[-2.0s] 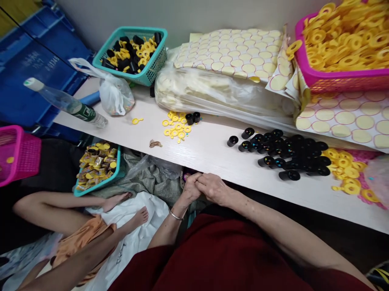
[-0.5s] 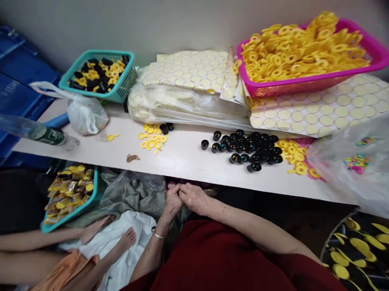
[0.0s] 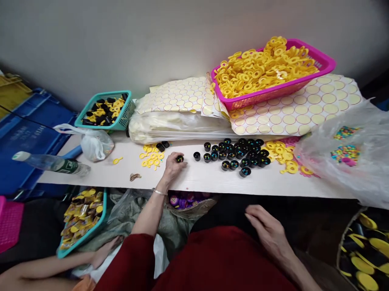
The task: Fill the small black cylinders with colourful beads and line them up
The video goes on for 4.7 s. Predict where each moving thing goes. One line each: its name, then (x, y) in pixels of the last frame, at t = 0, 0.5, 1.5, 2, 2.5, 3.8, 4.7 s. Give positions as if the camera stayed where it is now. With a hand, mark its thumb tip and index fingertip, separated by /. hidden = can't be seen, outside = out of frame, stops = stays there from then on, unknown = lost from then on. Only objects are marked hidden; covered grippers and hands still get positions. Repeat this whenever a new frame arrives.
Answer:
small black cylinder: (180, 158) (199, 148) stops
small black cylinder: (160, 147) (160, 147) (164, 149) (187, 165) (187, 166) (187, 166) (190, 170)
small black cylinder: (166, 145) (166, 145) (166, 145) (166, 145) (166, 145) hidden (177, 167)
left hand: (186, 163)/(185, 157) (193, 153)/(197, 146) (169, 151)/(166, 147) (190, 167)/(186, 159) (163, 142)/(164, 147) (182, 148)/(181, 149) (185, 170)/(182, 165)
right hand: (247, 216)/(246, 217) (243, 211)/(241, 211) (201, 155)/(198, 156) (200, 148)/(196, 148) (201, 146)/(198, 146) (200, 130)/(200, 129) (190, 174)/(188, 169)

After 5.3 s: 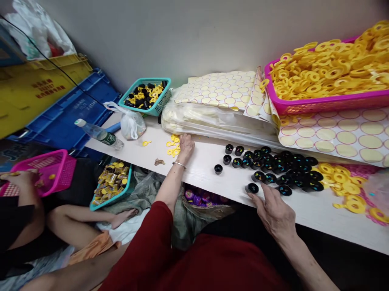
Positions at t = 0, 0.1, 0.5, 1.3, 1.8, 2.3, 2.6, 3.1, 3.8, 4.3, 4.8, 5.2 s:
small black cylinder: (218, 169) (218, 169) (217, 169) (208, 196) hidden hidden hidden (206, 192) (208, 201) (243, 224) (257, 234) (237, 211)
left hand: (190, 139)/(194, 140) (190, 139)/(194, 137) (195, 139)/(199, 137) (211, 139)/(212, 143) (219, 145)/(216, 149) (215, 152)/(215, 160) (212, 164)/(213, 173) (213, 170)/(214, 183) (196, 187)/(210, 194) (250, 239)/(247, 220) (268, 248)/(265, 229) (263, 249)/(261, 239)
right hand: (250, 193)/(255, 180) (252, 197)/(252, 186) (215, 174)/(218, 165) (206, 201)/(204, 192) (203, 197)/(202, 192) (198, 186)/(201, 179) (198, 188)/(202, 179) (200, 189)/(201, 182) (203, 205)/(203, 196) (239, 232)/(238, 215) (271, 238)/(269, 221) (251, 250)/(253, 237)

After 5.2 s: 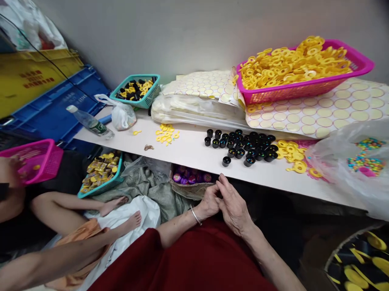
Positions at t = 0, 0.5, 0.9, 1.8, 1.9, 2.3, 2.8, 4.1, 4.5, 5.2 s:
small black cylinder: (214, 177) (200, 164) (204, 153) stops
left hand: (230, 198)/(230, 193) (208, 168)/(203, 161) (208, 155)/(204, 147) (171, 141)/(172, 145) (171, 142)/(172, 144) (171, 141)/(173, 145) (202, 148)/(202, 151) (174, 139)/(176, 142) (172, 143)/(175, 140) (206, 151)/(207, 155)
right hand: (220, 197)/(218, 181) (247, 195)/(247, 189) (267, 212)/(270, 212) unknown

